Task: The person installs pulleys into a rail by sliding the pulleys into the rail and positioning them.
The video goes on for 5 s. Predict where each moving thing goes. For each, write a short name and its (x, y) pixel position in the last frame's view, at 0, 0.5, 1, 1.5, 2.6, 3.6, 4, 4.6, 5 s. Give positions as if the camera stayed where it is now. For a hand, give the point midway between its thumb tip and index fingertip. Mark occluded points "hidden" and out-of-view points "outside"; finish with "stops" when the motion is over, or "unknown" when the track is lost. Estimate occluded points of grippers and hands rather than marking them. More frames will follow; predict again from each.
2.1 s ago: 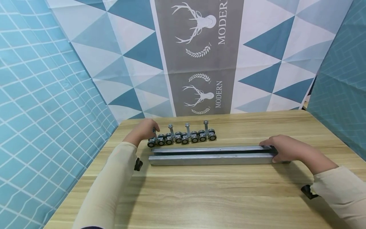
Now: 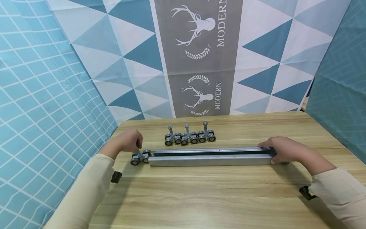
four-wheel metal pulley with bolt: (140, 157) (144, 159) (148, 159) (152, 157) (163, 155) (174, 155) (178, 154) (185, 154) (190, 154)
left hand: (133, 150) (136, 152) (142, 152) (147, 152) (159, 150) (171, 151) (176, 150) (184, 150) (189, 150)

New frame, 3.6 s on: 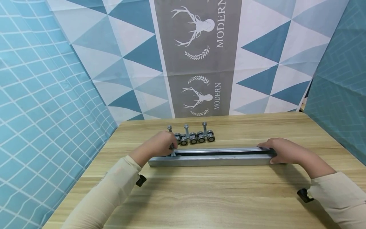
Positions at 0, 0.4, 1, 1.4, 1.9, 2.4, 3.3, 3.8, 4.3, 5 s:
four-wheel metal pulley with bolt: (173, 155) (178, 154) (185, 154) (190, 154) (197, 153) (203, 153) (215, 153) (219, 153) (225, 154) (228, 154)
left hand: (171, 151) (175, 150) (184, 150) (188, 150) (197, 150) (203, 150) (212, 149) (216, 149) (221, 145) (226, 144)

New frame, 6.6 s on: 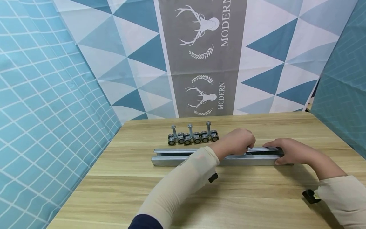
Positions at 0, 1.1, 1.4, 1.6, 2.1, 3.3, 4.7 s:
left hand: (245, 148) (254, 148) (255, 148) (256, 147) (259, 146) (271, 145) (280, 149)
right hand: (268, 157) (270, 157) (273, 157) (275, 156) (279, 158) (281, 158) (282, 159)

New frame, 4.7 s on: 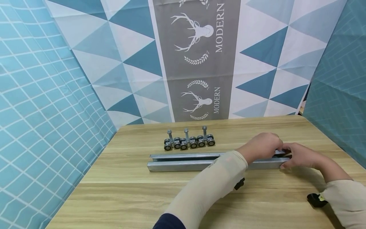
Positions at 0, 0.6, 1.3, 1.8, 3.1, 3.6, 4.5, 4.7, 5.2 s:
left hand: (275, 152) (276, 151) (265, 152) (251, 152) (200, 154) (186, 146) (171, 133) stops

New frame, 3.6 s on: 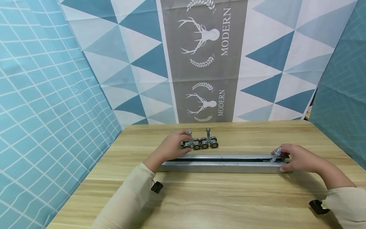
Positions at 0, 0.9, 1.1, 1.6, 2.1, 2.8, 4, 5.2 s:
four-wheel metal pulley with bolt: (175, 143) (175, 143) (175, 143) (175, 143) (175, 143) (168, 144) (147, 150) (143, 162)
left hand: (190, 146) (175, 133) (173, 132) (173, 134) (168, 134) (165, 138) (142, 143) (137, 154)

